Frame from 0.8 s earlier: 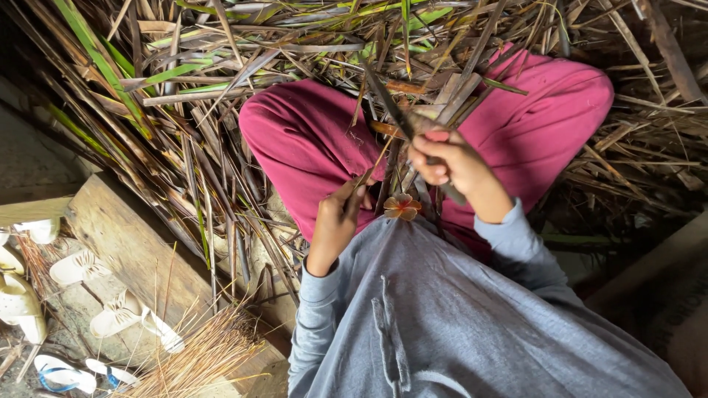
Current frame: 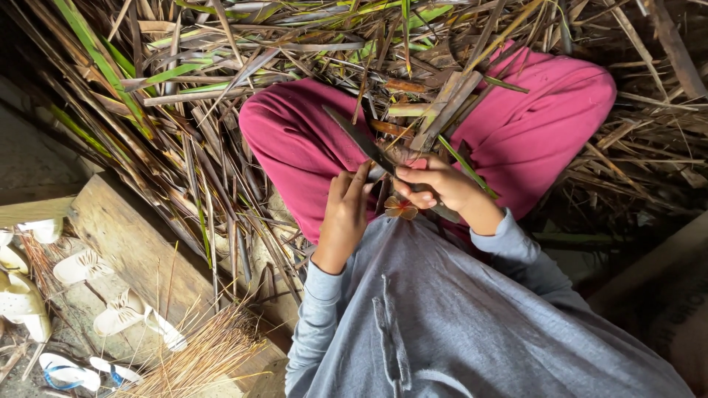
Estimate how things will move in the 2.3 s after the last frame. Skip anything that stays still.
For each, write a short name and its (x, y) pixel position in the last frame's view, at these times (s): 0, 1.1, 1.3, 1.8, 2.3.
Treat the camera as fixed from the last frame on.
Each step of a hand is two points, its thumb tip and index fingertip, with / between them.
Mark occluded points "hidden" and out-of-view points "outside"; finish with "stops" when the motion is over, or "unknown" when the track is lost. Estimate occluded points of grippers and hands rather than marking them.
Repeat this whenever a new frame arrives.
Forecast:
dark-bladed knife: (388, 165) (439, 106) (486, 90) (551, 62) (526, 87)
thin palm leaf midrib: (398, 136) (413, 118) (401, 124) (374, 128) hidden
left hand: (369, 187)/(367, 164) (357, 193)/(358, 177) (344, 200)/(343, 182) (303, 204)/(305, 188) (271, 189)/(271, 175)
right hand: (399, 176)/(381, 165) (453, 113)/(452, 131) (478, 71)/(474, 77) (557, 35)/(552, 16) (520, 96)/(521, 113)

